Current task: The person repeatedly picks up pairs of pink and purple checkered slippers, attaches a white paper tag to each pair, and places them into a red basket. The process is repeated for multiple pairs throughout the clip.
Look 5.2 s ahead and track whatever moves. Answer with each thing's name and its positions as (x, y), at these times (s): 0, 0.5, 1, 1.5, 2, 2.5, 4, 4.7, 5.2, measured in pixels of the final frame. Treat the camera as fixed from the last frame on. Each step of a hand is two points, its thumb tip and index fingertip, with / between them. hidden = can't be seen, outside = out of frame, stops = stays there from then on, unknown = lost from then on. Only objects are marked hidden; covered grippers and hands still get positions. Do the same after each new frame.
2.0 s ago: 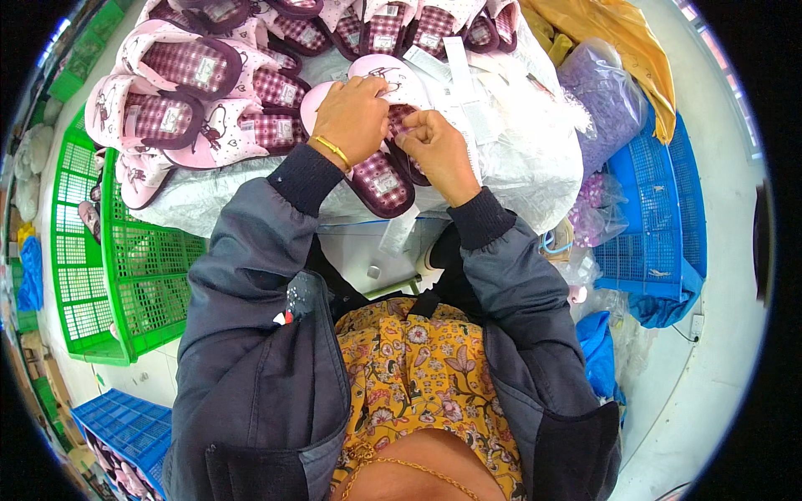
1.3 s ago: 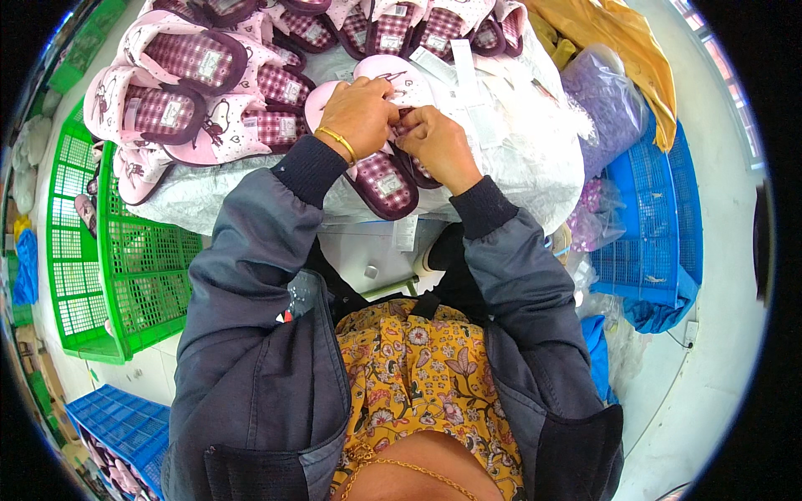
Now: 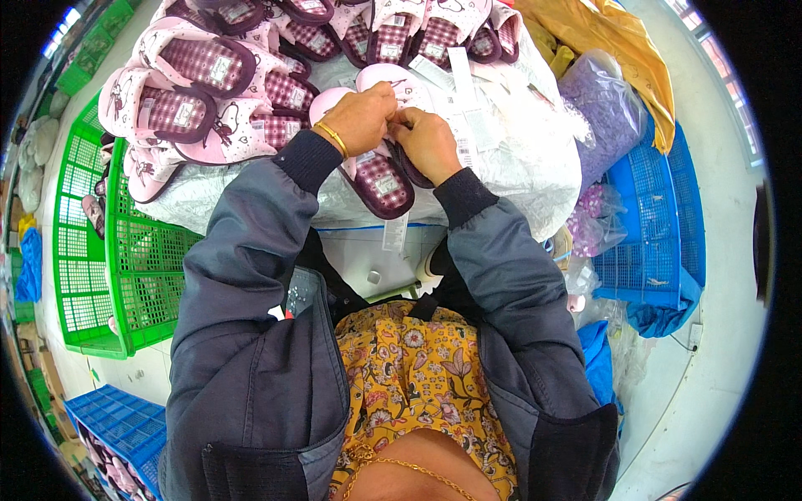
bunch of white paper tags: (395, 233) (395, 233) (395, 233) (395, 233) (395, 233) (395, 233) hidden (420, 165) (412, 174)
left hand: (382, 118)/(386, 114) (385, 112)/(384, 106) (373, 152)/(381, 140) (374, 155)/(385, 132) (374, 152)/(384, 135) (372, 132)/(373, 130) (369, 117)/(363, 116) (379, 123)/(382, 123) (386, 154)/(389, 149)
right hand: (392, 127)/(396, 119) (390, 120)/(392, 119) (416, 116)/(409, 111) (395, 159)/(398, 138) (396, 151)/(397, 135) (390, 147)/(395, 135) (470, 164)/(475, 165) (428, 175)/(430, 162) (413, 175)/(413, 171)

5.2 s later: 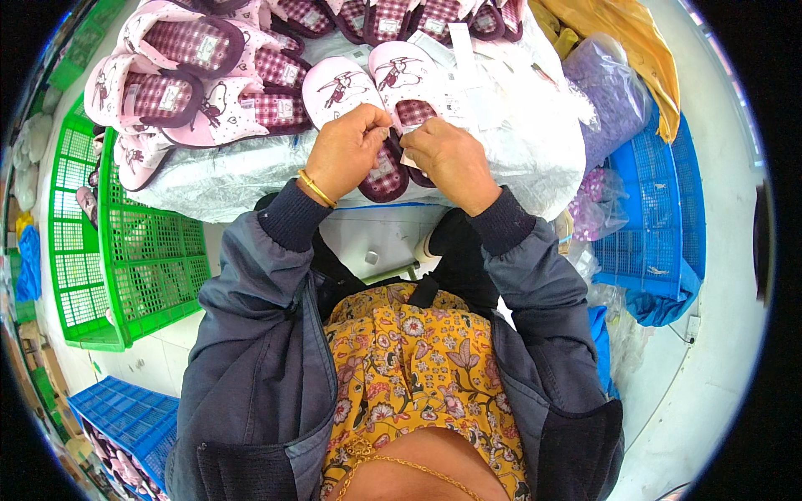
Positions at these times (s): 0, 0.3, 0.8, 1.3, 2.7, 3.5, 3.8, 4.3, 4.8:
pair of pink checkered slippers: (380, 115) (380, 115) (380, 115) (380, 115) (380, 115) (380, 115) (380, 115) (375, 106) outside
bunch of white paper tags: (411, 153) (416, 151) (415, 151) (415, 154) (421, 150) (430, 148) (436, 144) hidden hidden
left hand: (383, 132)/(386, 127) (390, 133)/(394, 125) (395, 139)/(400, 133) (391, 142)/(398, 135) (353, 134)/(348, 121) (355, 141)/(352, 129) (357, 141)/(354, 129) (355, 136)/(353, 125) (332, 127)/(329, 119)
right hand: (412, 153)/(412, 150) (414, 142)/(415, 137) (414, 138)/(416, 132) (412, 142)/(416, 134) (426, 143)/(426, 95) (444, 145)/(437, 124) (444, 155)/(447, 112) (379, 118)/(390, 89) outside

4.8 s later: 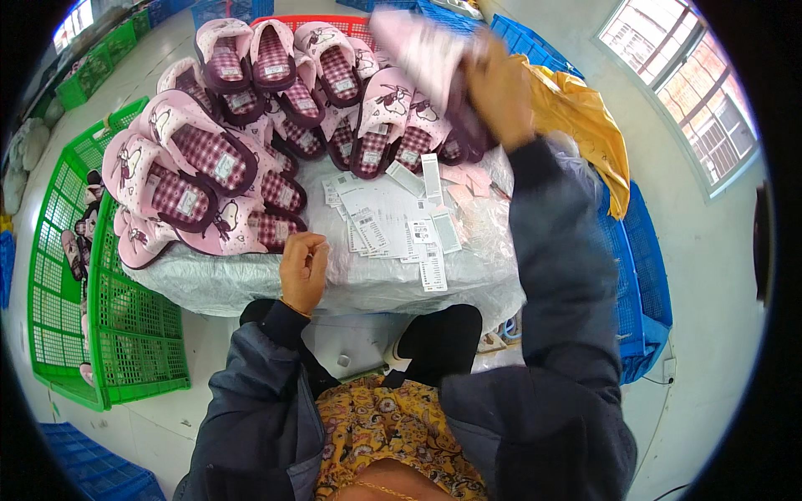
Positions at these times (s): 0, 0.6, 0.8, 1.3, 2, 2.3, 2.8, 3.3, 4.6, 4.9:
pair of pink checkered slippers: (402, 123) (408, 117) (410, 114) (364, 203) (366, 231) stops
left hand: (323, 248)/(321, 241) (330, 249)/(327, 242) (329, 248)/(326, 239) (355, 277)/(322, 242) (307, 260)/(300, 241) (311, 251)/(304, 229) (310, 253)/(304, 232) (392, 264)/(391, 243) (484, 221)/(485, 224) (480, 224)/(481, 227)
right hand: (465, 57)/(478, 50) (390, 129)/(431, 105) (411, 108)/(431, 96) (381, 197)/(392, 165) (503, 490)/(450, 478) (452, 179)/(463, 176) (457, 170)/(458, 173) (475, 181)/(474, 181) (467, 277)/(468, 268) (449, 321)/(454, 309)

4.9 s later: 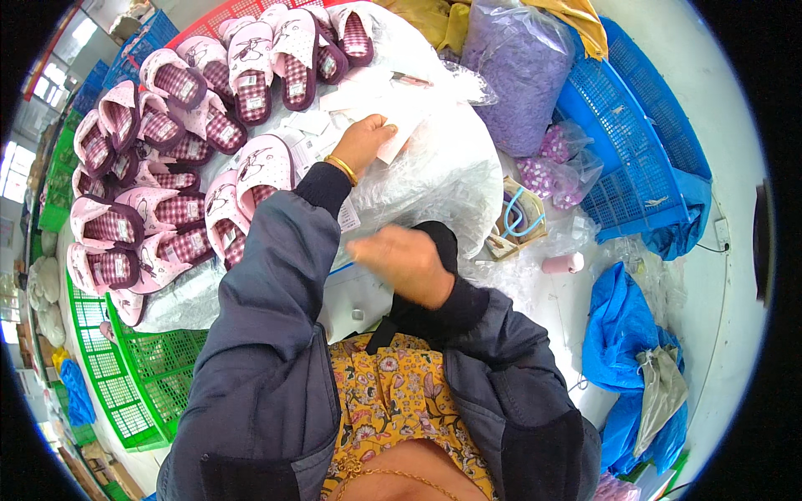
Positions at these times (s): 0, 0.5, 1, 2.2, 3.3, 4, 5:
pale pink paper tag: (397, 138) (393, 146) (387, 182) (361, 271) (373, 260) (384, 272) (397, 284)
white barcode tag: (348, 215) (348, 215) (348, 215) (348, 215) (344, 205) (392, 236) (379, 251)
thin white tag string: hidden (402, 265) (398, 266) (407, 293) hidden hidden hidden
left hand: (395, 128)/(401, 130) (384, 135)/(390, 135) (366, 178)/(368, 183) (374, 259)/(375, 261) (344, 237)/(346, 211) (346, 231)/(344, 209) (374, 275)/(376, 271)
right hand: (361, 264)/(352, 251) (407, 214)/(407, 200) (397, 213)/(400, 200) (383, 264)/(388, 258) (366, 222)/(362, 221) (424, 256)/(429, 261) (385, 283)/(382, 251)

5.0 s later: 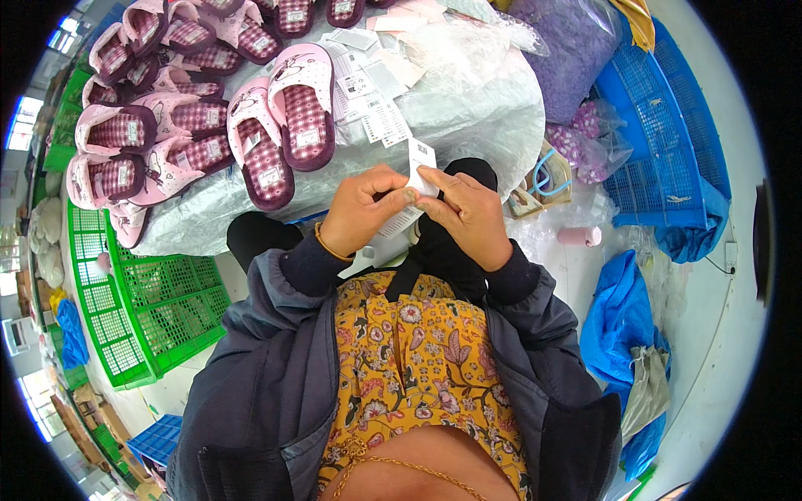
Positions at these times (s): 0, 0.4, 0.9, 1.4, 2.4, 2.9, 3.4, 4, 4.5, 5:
pale pink paper tag: (431, 210) (437, 216) (452, 207) hidden hidden hidden hidden hidden (387, 244) (403, 241)
white barcode tag: (421, 169) (439, 186) (437, 194) (449, 209) (395, 197) (391, 198) (386, 196) (389, 192) (395, 193) (395, 214)
thin white tag string: hidden hidden hidden hidden (428, 185) (420, 189) (413, 192) (406, 204) stops
left hand: (410, 196)/(412, 193) (417, 188)/(417, 176) (429, 175)/(433, 174) (447, 187)/(449, 188) (397, 183)/(395, 181) (392, 184)/(389, 185) (391, 186)/(383, 186) (389, 183)/(386, 181) (396, 196)/(394, 193) (398, 198)/(400, 203)
right hand: (422, 206)/(424, 170) (445, 193)/(441, 185) (476, 172)/(463, 171) (488, 154)/(472, 148) (444, 176)/(438, 166) (413, 186)/(409, 184) (424, 175)/(427, 161) (406, 189)/(413, 164) (411, 191)/(411, 186) (405, 208)/(408, 202)

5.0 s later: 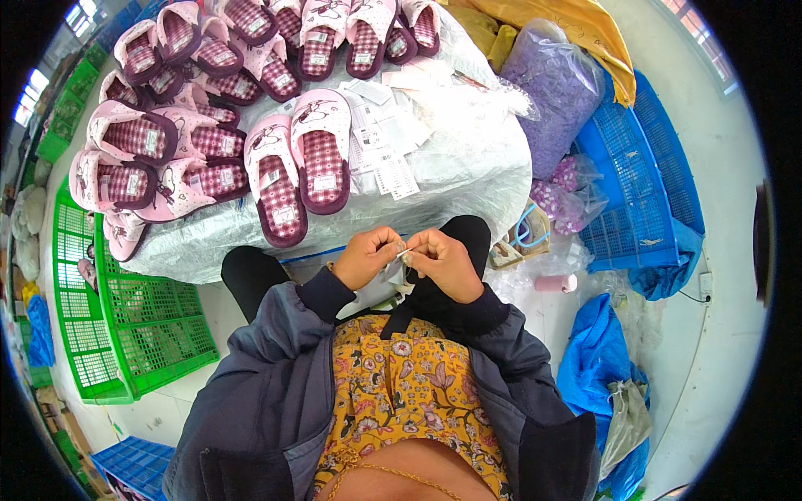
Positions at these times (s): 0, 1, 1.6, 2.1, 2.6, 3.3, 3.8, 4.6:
pale pink paper tag: (401, 286) (428, 250) hidden hidden (439, 214) (433, 220) (402, 237) hidden
white barcode tag: (399, 261) (411, 229) (415, 231) (411, 236) (415, 183) (410, 176) (382, 209) (392, 227)
small grey-white paper tag: hidden (398, 132) (398, 132) (394, 123) (418, 141) (391, 128) (401, 156) (400, 162)
left hand: (398, 246)/(399, 250) (392, 140)/(384, 123) (370, 119)/(358, 111) (360, 104)/(350, 102) (384, 131)/(377, 130) (362, 109)/(358, 110) (379, 145)/(377, 143) (380, 157)/(378, 149)
right hand: (406, 255)/(408, 250) (429, 228)/(429, 224) (434, 231)/(434, 226) (432, 237)/(431, 232) (440, 150)/(444, 144) (425, 128)/(426, 124) (397, 160)/(405, 136) (396, 172)/(404, 147)

